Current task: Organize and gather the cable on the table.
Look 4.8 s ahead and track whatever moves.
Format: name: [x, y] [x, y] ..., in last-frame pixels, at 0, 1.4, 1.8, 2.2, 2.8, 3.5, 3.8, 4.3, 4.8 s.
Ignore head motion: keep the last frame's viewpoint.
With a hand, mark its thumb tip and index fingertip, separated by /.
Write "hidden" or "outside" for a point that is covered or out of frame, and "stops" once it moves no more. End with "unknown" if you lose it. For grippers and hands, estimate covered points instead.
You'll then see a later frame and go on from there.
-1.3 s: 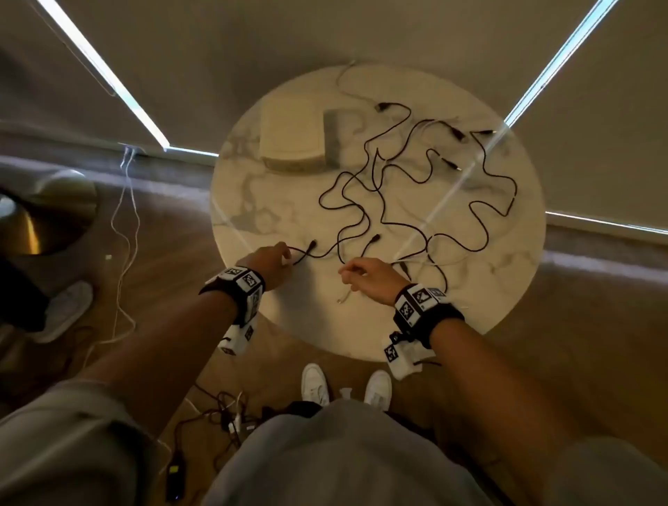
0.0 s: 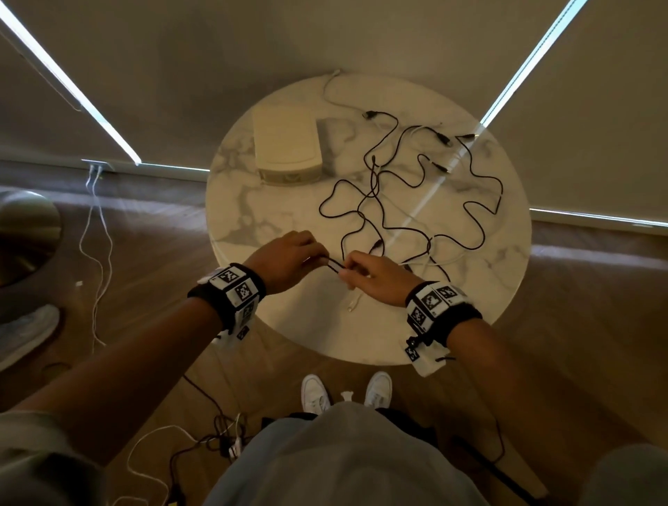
bunch of black and white cables: [397, 203] [412, 206] [409, 199] [398, 190] [395, 188] [410, 191] [414, 191] stops
left hand: [324, 261]/[325, 256] [377, 275]/[364, 247] [362, 280]/[352, 263] [341, 264]/[340, 260] [352, 252]/[357, 248] [356, 232]/[362, 237] [356, 220]/[360, 227] [367, 209]/[363, 214] [373, 224]/[381, 202]
right hand: [344, 273]/[347, 278] [416, 258]/[406, 267] [412, 227]/[404, 233] [391, 217]/[381, 225] [362, 228]/[353, 241] [378, 219]/[364, 243] [391, 225]/[385, 243] [395, 253]/[394, 272] [399, 249]/[398, 256]

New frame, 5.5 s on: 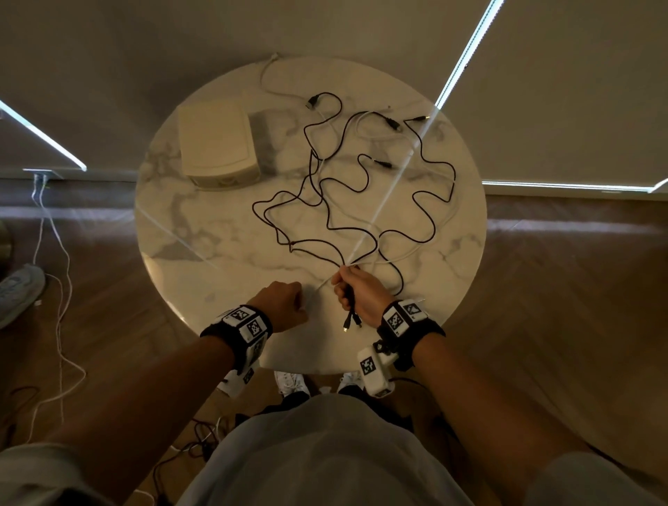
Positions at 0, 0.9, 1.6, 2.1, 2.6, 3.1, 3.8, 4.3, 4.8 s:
bunch of black and white cables: [353, 203] [349, 194] [366, 195] [361, 191] [357, 189] [353, 194] [347, 199] [354, 200] [357, 197]
left hand: [305, 314]/[296, 305] [316, 299]/[310, 289] [350, 269]/[353, 263] [360, 234]/[356, 233] [333, 245]/[337, 234] [314, 285]/[324, 274] [327, 268]/[328, 262] [330, 262]/[327, 235] [336, 253]/[331, 257]
right hand: [344, 267]/[337, 282] [341, 251]/[327, 260] [359, 277]/[367, 298] [368, 261]/[372, 279] [381, 223]/[377, 239] [374, 220]/[372, 236] [354, 234]/[351, 251] [348, 244]/[350, 260] [360, 250]/[365, 267]

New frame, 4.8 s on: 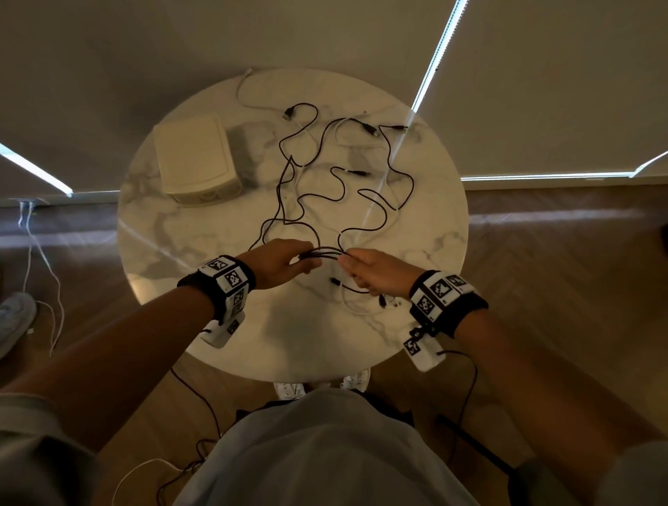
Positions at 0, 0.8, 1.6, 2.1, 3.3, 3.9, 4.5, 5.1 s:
bunch of black and white cables: [334, 203] [335, 196] [350, 205] [349, 205] [340, 193] [348, 199] stops
left hand: [317, 260]/[314, 265] [333, 242]/[337, 221] [349, 312]/[353, 303] [357, 267]/[355, 263] [349, 249]/[345, 246] [348, 237]/[352, 216] [360, 239]/[361, 221] [354, 287]/[354, 279]
right hand: [340, 256]/[346, 272] [369, 235]/[363, 257] [398, 229]/[396, 248] [373, 242]/[372, 262] [381, 246]/[387, 262] [376, 236]/[373, 251] [377, 249]/[381, 257] [386, 234]/[394, 245]

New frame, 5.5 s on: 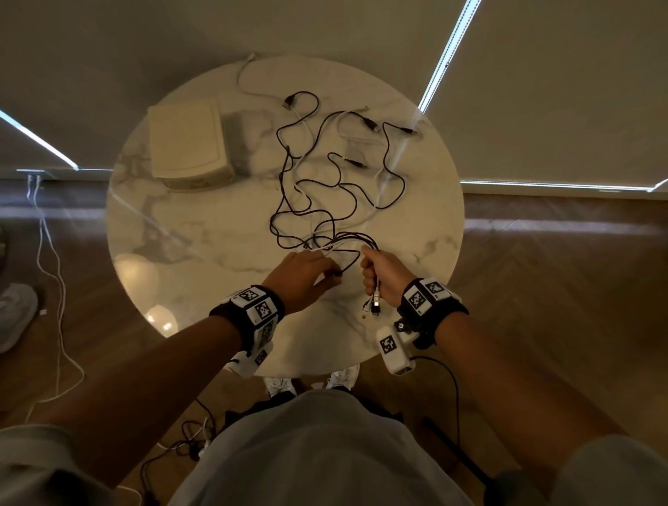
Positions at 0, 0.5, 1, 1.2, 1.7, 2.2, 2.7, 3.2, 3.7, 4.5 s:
bunch of black and white cables: [334, 196] [329, 198] [315, 197] [311, 201] [328, 205] [335, 205] [327, 209] [312, 224] [326, 256] [347, 285]
left hand: [338, 278]/[338, 271] [326, 298]/[326, 292] [312, 301]/[308, 294] [304, 282]/[295, 251] [336, 264]/[341, 250] [354, 264]/[335, 255] [341, 225]/[326, 216] [329, 242]/[317, 231] [332, 268]/[314, 259] [337, 297]/[317, 290]
right hand: [363, 249]/[367, 264] [353, 241]/[349, 253] [344, 239]/[344, 258] [333, 247]/[336, 265] [347, 263]/[344, 298] [381, 249]/[400, 254] [377, 239]/[385, 266] [363, 248]/[382, 260] [379, 252]/[390, 265] [402, 269]/[405, 297]

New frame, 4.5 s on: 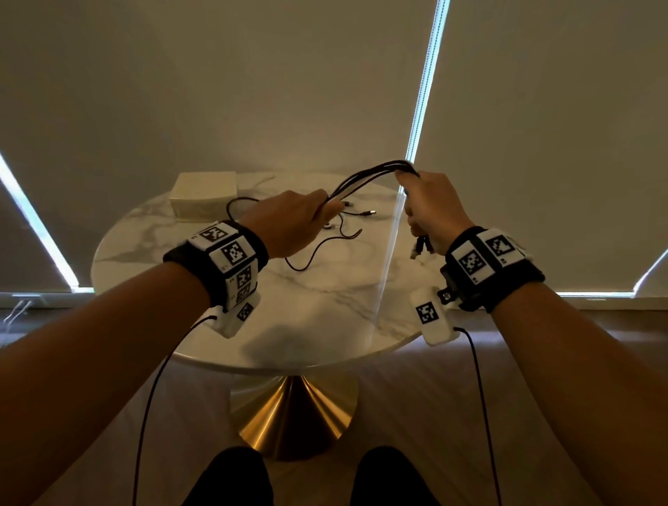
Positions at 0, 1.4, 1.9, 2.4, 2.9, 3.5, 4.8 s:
bunch of black and white cables: [350, 193] [373, 225] [382, 230] [389, 233] [395, 235] [364, 234] [383, 222]
left hand: [340, 202]/[319, 218] [373, 246]/[353, 255] [369, 254]/[350, 262] [360, 253]/[344, 261] [353, 237]/[338, 239] [354, 229]/[341, 229] [362, 237]/[345, 246]
right hand: [401, 170]/[411, 193] [390, 183]/[406, 187] [411, 175]/[437, 175] [425, 175]/[448, 175] [403, 207]/[422, 193] [353, 267]/[378, 224] [389, 228]/[392, 220]

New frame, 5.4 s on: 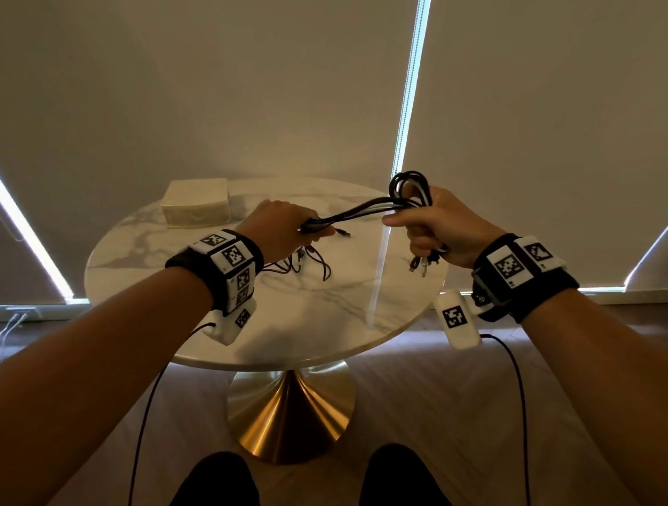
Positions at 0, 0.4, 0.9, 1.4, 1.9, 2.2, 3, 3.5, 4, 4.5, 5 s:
bunch of black and white cables: [365, 219] [354, 226] [354, 229] [352, 225] [342, 234] [344, 220] [356, 216] [358, 227] [356, 223] [374, 224] [351, 246]
left hand: [331, 227]/[309, 239] [353, 254]/[322, 250] [337, 215]/[321, 243] [327, 221]/[325, 231] [314, 219]/[305, 237] [323, 203]/[310, 232] [329, 231]/[326, 243] [324, 247]/[327, 246] [342, 248]/[328, 262] [316, 260]/[299, 272] [320, 251]/[308, 256]
right hand: [386, 222]/[405, 211] [380, 208]/[397, 227] [373, 215]/[383, 226] [364, 206]/[367, 219] [350, 211]/[353, 246] [368, 184]/[364, 208] [371, 183]/[374, 196] [343, 212]/[344, 215] [351, 187]/[350, 198] [370, 184]/[383, 191] [347, 244]/[364, 241]

